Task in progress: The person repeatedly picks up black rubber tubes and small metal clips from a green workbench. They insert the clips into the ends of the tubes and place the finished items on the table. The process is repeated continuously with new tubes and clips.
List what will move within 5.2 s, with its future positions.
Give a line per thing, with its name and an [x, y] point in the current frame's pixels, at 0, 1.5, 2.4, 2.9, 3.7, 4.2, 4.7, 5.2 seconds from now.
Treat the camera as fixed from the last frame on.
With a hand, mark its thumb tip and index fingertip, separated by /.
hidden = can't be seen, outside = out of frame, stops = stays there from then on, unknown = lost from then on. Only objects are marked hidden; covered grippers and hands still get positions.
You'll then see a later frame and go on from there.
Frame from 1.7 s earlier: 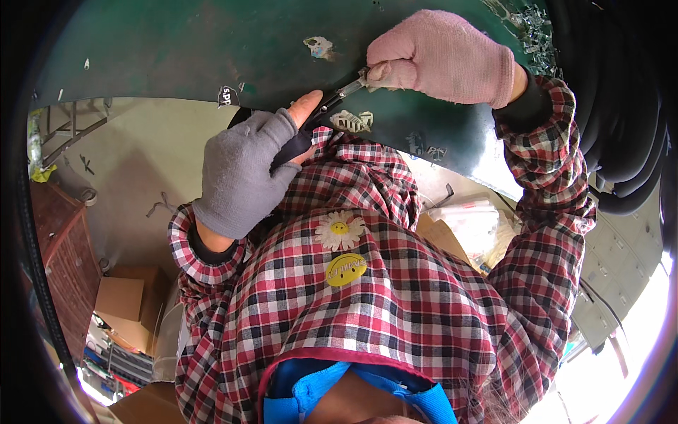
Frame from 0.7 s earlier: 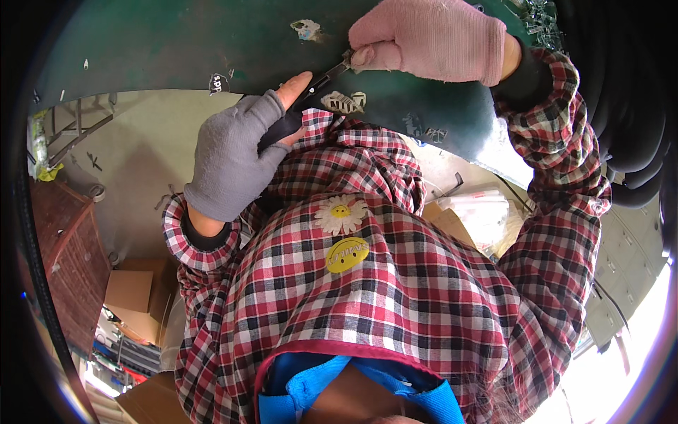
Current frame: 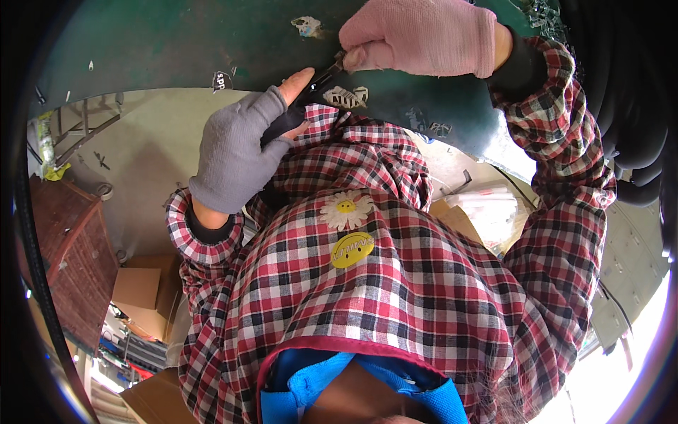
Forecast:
black foam-covered bent tube: [286, 121] [155, 225] [263, 73] [258, 104] [261, 100] [262, 103] [280, 113] [300, 117]
flat metal tool with white label: [341, 61] outside outside stops
small metal clip: hidden hidden hidden hidden [297, 100] [301, 81] [309, 51] [317, 61]
left hand: [297, 126]/[312, 68] [145, 227]/[111, 185] [291, 94]/[280, 54] [285, 121]/[259, 64] [289, 108]/[252, 69] [286, 103]/[250, 71] [303, 111]/[284, 73] [329, 116]/[305, 77]
right hand: [354, 62]/[366, 54] outside [329, 131]/[326, 100] [518, 37]/[517, 44] [304, 97]/[280, 96] [305, 90]/[276, 83] [333, 46]/[291, 35] [342, 49]/[291, 48]

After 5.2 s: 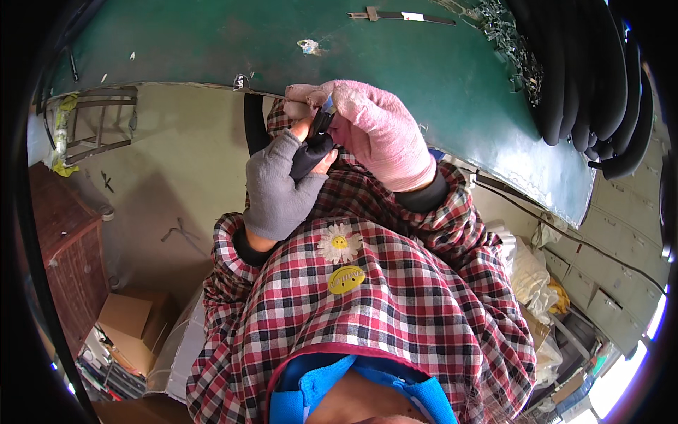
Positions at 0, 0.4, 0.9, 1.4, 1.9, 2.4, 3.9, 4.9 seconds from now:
black foam-covered bent tube: [309, 154] [310, 154] [281, 123] [290, 131] [296, 124] [296, 139] [301, 147] [192, 322]
flat metal tool with white label: [404, 16] [395, 18] [384, 20] [397, 72] [398, 70] [352, 93] [334, 111] [452, 46]
small metal clip: [327, 104] [315, 94] [305, 86] [319, 94] [325, 87] [327, 101] hidden hidden
left hand: [334, 153]/[315, 119] [324, 151]/[310, 116] [301, 130]/[293, 93] [303, 135]/[302, 94] [309, 128]/[307, 88] [310, 142]/[313, 98] [310, 149]/[319, 105] [127, 347]/[92, 309]
right hand: [347, 94]/[306, 93] [341, 102]/[300, 92] [399, 30]/[396, 19] [409, 79]/[406, 64] [404, 73]/[398, 71] [356, 94]/[367, 97] [339, 109]/[360, 109] [351, 103]/[371, 57]

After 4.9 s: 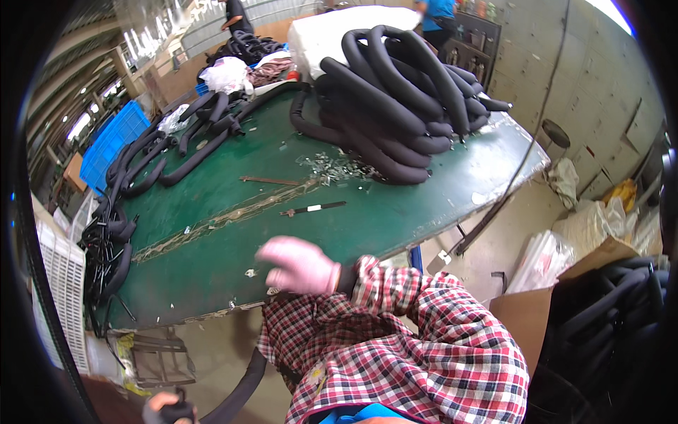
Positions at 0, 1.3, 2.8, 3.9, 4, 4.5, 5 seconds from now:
black foam-covered bent tube: [228, 403] [414, 53] [443, 30] [439, 50] stops
black foam-covered bent tube: hidden hidden hidden [232, 101] [232, 101] [215, 98] [219, 96]
black foam-covered bent tube: [196, 159] [196, 159] [196, 159] [196, 159] [196, 159] [203, 169] [195, 179]
left hand: [183, 416]/[165, 391] [240, 224]/[240, 213] [410, 98]/[403, 78] [218, 174]/[209, 160] [212, 170]/[206, 155] [212, 176]/[212, 167] [202, 207]/[193, 189]
right hand: [277, 280]/[266, 255] [425, 60]/[434, 45] [459, 54]/[458, 45] [261, 88]/[258, 72] [238, 100]/[242, 83] [236, 103]/[241, 104] [243, 98]/[247, 104]

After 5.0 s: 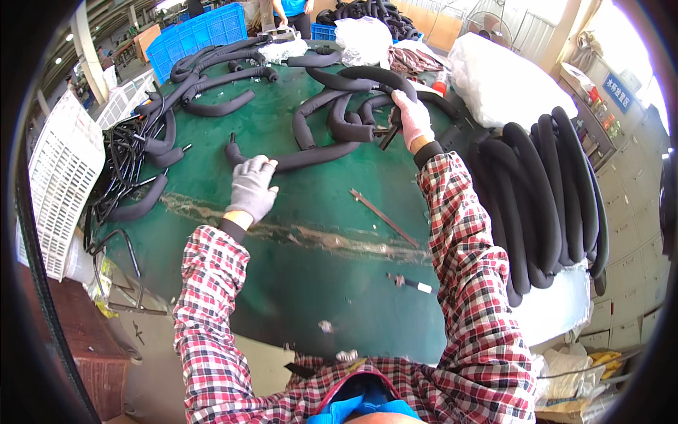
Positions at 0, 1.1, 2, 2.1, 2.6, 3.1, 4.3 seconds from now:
black foam-covered bent tube: [379, 76] [295, 403] [301, 361] [300, 361] [298, 369] [308, 374] [308, 381]
black foam-covered bent tube: [286, 161] [297, 194] stops
black foam-covered bent tube: [331, 95] hidden hidden hidden hidden [358, 126] [358, 126]
small metal clip: hidden hidden hidden [453, 263] [317, 360] hidden hidden
left hand: [273, 190]/[272, 162] [295, 418]/[266, 405] [316, 364]/[308, 351] [317, 363]/[308, 352] [314, 368]/[312, 357] [323, 374]/[313, 363] [325, 377]/[313, 366]
right hand: [395, 91]/[392, 99] [300, 387]/[300, 380] [458, 259]/[457, 254] [454, 264]/[452, 258] [322, 359]/[323, 358] [326, 360]/[309, 361] [329, 370]/[308, 362]

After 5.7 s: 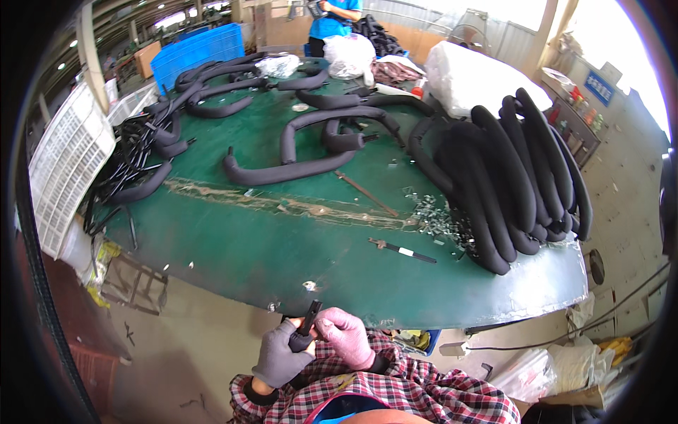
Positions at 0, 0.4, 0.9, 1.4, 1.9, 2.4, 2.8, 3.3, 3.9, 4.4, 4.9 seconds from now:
flat metal tool with white label: [403, 250] [403, 250] [403, 250] [403, 250] [403, 250] [403, 250] [403, 250] [403, 250] [382, 244] [372, 275] [386, 278]
black foam-covered bent tube: [301, 338] [298, 344] [299, 340] [299, 339] [308, 327] [321, 325] [325, 324] [326, 324] [310, 317] [306, 327] [292, 335]
small metal clip: hidden hidden hidden hidden hidden [335, 292] [333, 295] [328, 294] [321, 293] [317, 311] hidden
left hand: [312, 343]/[309, 328] [312, 346]/[308, 334] [312, 341]/[304, 323] [316, 338]/[305, 322] [315, 326]/[309, 313] [326, 326]/[319, 309] [329, 328]/[322, 309] [326, 327]/[320, 308] [312, 318]/[313, 293] [308, 330]/[311, 306] [308, 338]/[300, 315]
right hand: [319, 323]/[314, 326] [314, 330]/[310, 333] [317, 332]/[297, 327] [316, 331]/[302, 325] [343, 294]/[329, 287] [345, 279]/[330, 284] [345, 292]/[329, 293] [338, 296]/[324, 295] [385, 250]/[386, 241] [377, 280]/[378, 273] [399, 187]/[398, 185]

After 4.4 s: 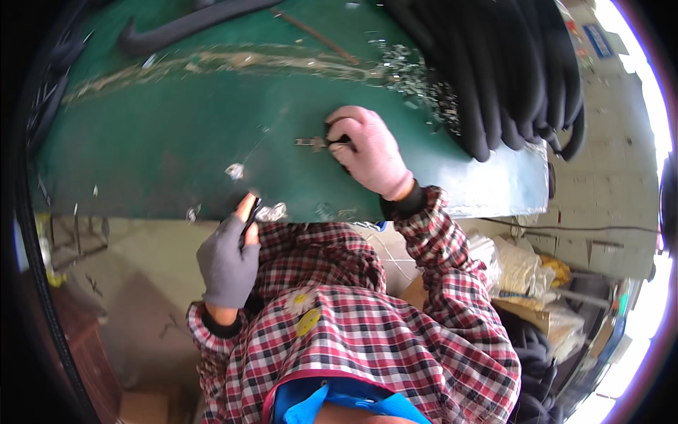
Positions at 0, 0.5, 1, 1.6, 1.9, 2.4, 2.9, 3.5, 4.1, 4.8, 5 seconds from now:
flat metal tool with white label: [331, 142] [351, 148] [351, 148] [351, 148] [351, 148] [351, 148] [351, 148] [351, 148] [351, 148] [351, 148] [334, 133]
black foam-covered bent tube: [248, 225] [233, 241] [233, 235] [218, 238] [202, 284] [218, 272] [239, 254] [237, 250] [254, 240] [254, 226] [255, 225]
small metal clip: hidden hidden hidden hidden [213, 261] [227, 238] [238, 237] [252, 235] [259, 211] [264, 197] [264, 203]
left hand: [251, 228]/[250, 194] [254, 240]/[238, 211] [251, 233]/[235, 209] [232, 229]/[224, 227] [215, 268]/[216, 260] [227, 252]/[229, 249] [256, 251]/[244, 232] [256, 248]/[247, 231] [264, 239]/[252, 214] [261, 230]/[249, 197] [258, 228]/[253, 196]
right hand: [335, 148]/[337, 139] [364, 33]/[362, 31] [368, 5]/outside [301, 79]/[285, 72] [229, 260]/[228, 257] [239, 241]/[238, 243] [254, 238]/[249, 248] [257, 240]/[243, 240] [271, 207]/[246, 204] [303, 176]/[284, 151] [341, 139]/[339, 125]

